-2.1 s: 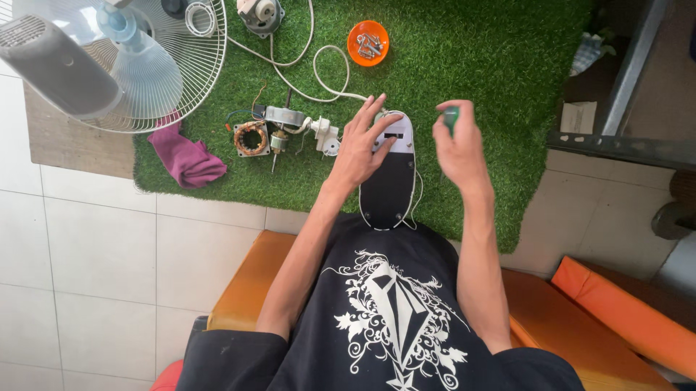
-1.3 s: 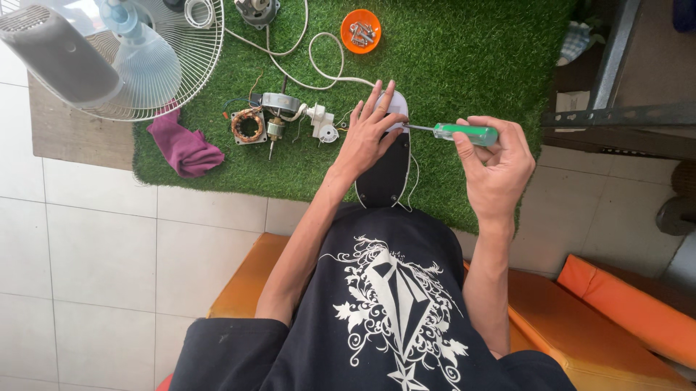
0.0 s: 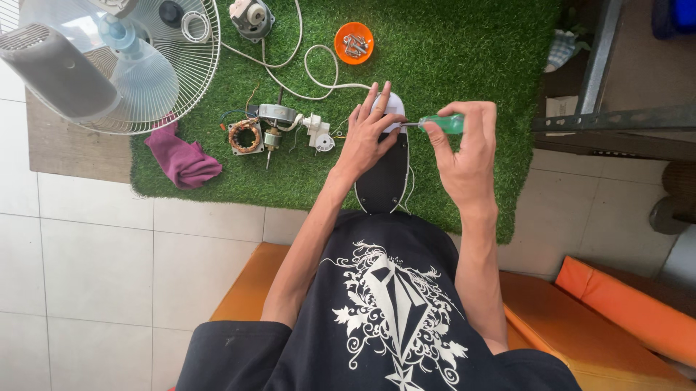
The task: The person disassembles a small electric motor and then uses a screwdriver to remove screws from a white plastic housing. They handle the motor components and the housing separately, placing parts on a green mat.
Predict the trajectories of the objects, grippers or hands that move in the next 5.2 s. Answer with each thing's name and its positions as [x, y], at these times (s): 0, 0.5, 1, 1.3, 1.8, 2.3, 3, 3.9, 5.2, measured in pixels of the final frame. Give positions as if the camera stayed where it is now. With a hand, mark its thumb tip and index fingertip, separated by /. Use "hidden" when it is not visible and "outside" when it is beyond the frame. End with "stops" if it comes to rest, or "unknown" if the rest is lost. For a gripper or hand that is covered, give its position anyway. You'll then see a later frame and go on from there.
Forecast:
green-handled screwdriver: [437, 125] [438, 118] [441, 116] [437, 115] [437, 113] [438, 114] [443, 109] [449, 122] [442, 124]
right hand: [426, 123]/[446, 110] [419, 113]/[445, 98] [423, 116]/[449, 100] [430, 115]/[443, 94] [426, 110]/[444, 89] [423, 117]/[440, 94] [442, 116]/[462, 81] [446, 127]/[471, 88] [432, 124]/[453, 99]

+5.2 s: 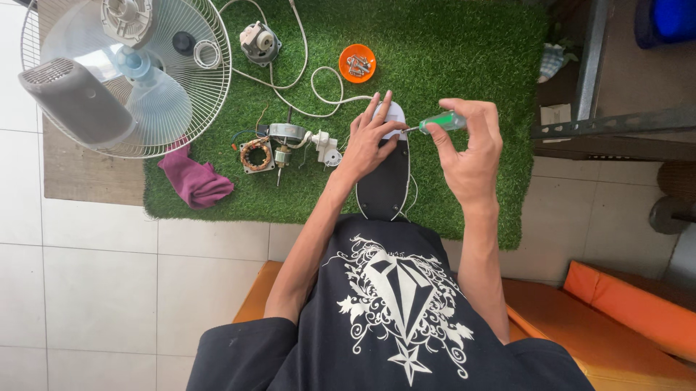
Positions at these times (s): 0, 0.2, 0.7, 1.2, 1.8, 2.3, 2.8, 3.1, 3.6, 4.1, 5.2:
green-handled screwdriver: [437, 123] [440, 120] [442, 122] [431, 139] [442, 124] [440, 134] [456, 117] [436, 123] [418, 125] [413, 122] [412, 118]
left hand: [396, 140]/[403, 130] [400, 138]/[402, 130] [402, 141]/[404, 132] [406, 131]/[399, 123] [355, 82]/[355, 74] [363, 103]/[364, 89] [378, 149]/[374, 126] [382, 146]/[381, 127] stops
right hand: [428, 124]/[446, 100] [441, 128]/[453, 95] [445, 130]/[453, 95] [410, 146]/[420, 126] [421, 121]/[429, 107] [426, 134]/[430, 120] [464, 112]/[478, 98] [435, 118]/[447, 108] [416, 125]/[426, 108] [400, 130]/[416, 104] [398, 123]/[411, 97]

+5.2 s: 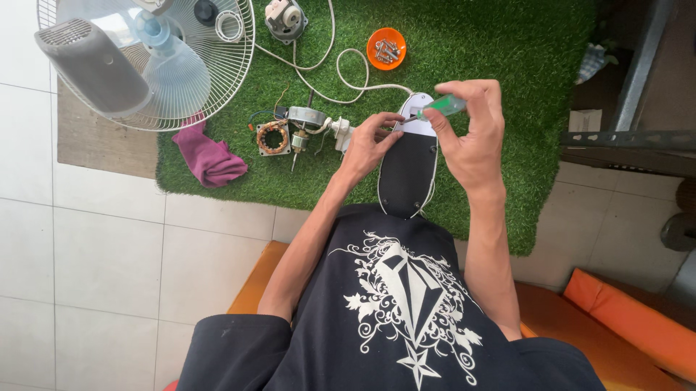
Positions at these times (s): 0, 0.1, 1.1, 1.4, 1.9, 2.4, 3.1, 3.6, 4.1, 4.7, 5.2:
right hand: [423, 111]/[440, 84] [439, 113]/[445, 81] [417, 102]/[435, 72] [427, 109]/[449, 67] [430, 105]/[438, 76] [418, 107]/[434, 71] [427, 103]/[441, 72] [430, 102]/[436, 74] [415, 112]/[435, 80] [431, 103]/[439, 71] [430, 99]/[438, 71]

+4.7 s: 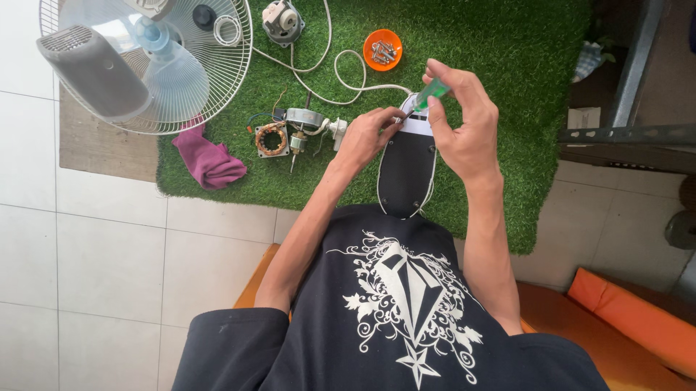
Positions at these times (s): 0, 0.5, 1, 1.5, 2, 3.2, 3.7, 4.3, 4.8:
right hand: [427, 99]/[434, 67] [426, 95]/[432, 67] [413, 107]/[431, 76] [413, 100]/[429, 72] [413, 97]/[426, 67] [413, 97]/[433, 67] [416, 95]/[429, 57] [428, 94]/[433, 59] [437, 91]/[441, 56]

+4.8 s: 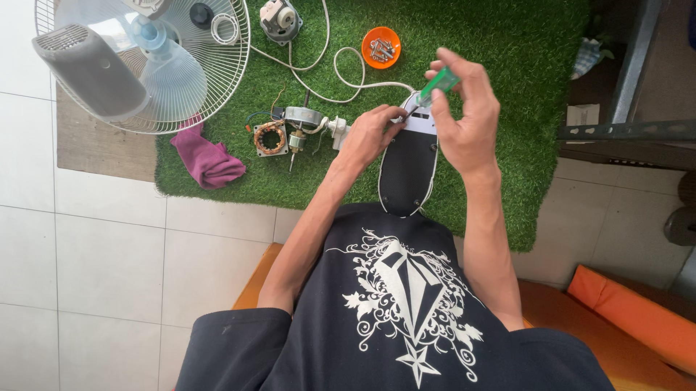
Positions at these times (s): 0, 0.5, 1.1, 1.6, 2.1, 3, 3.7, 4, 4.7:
green-handled screwdriver: [434, 87] [461, 95] [442, 113] [446, 117] [451, 119] [461, 108] [464, 117] [461, 121] [460, 103]
small white cover plate: [419, 115] [419, 115] [419, 115] [419, 115] [422, 106] [428, 115] [428, 114] [426, 116] [424, 101]
left hand: [405, 125]/[404, 115] [408, 123]/[400, 114] [396, 85]/[388, 84] [387, 58]/[375, 39] [416, 122]/[414, 90] [415, 115]/[409, 112] [418, 112]/[413, 107] [426, 133]/[414, 109] [405, 112]/[398, 105]
right hand: [437, 89]/[441, 54] [458, 96]/[454, 87] [418, 116]/[435, 103] [423, 117]/[439, 106] [420, 128]/[442, 89] [441, 104]/[445, 109] [441, 112]/[445, 116] [439, 111]/[442, 114] [437, 93]/[440, 97]

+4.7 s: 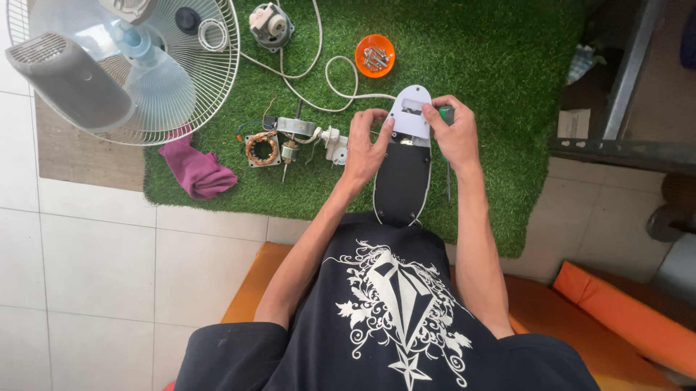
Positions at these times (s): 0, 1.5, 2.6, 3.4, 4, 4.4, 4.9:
green-handled screwdriver: [446, 116] [234, 90] [437, 128] [442, 197] [463, 207] stops
small white cover plate: [411, 112] [202, 81] stops
white fan housing with black panel: [402, 172] [370, 171] [389, 176] [392, 182] stops
left hand: [392, 124]/[385, 116] [190, 111]/[189, 111] [384, 155]/[392, 135] [379, 184]/[379, 153] [399, 186]/[413, 170] stops
right hand: [424, 106]/[427, 110] [216, 96]/[215, 86] [480, 95]/[463, 103] [452, 197]/[456, 188] [475, 201]/[482, 200] stops

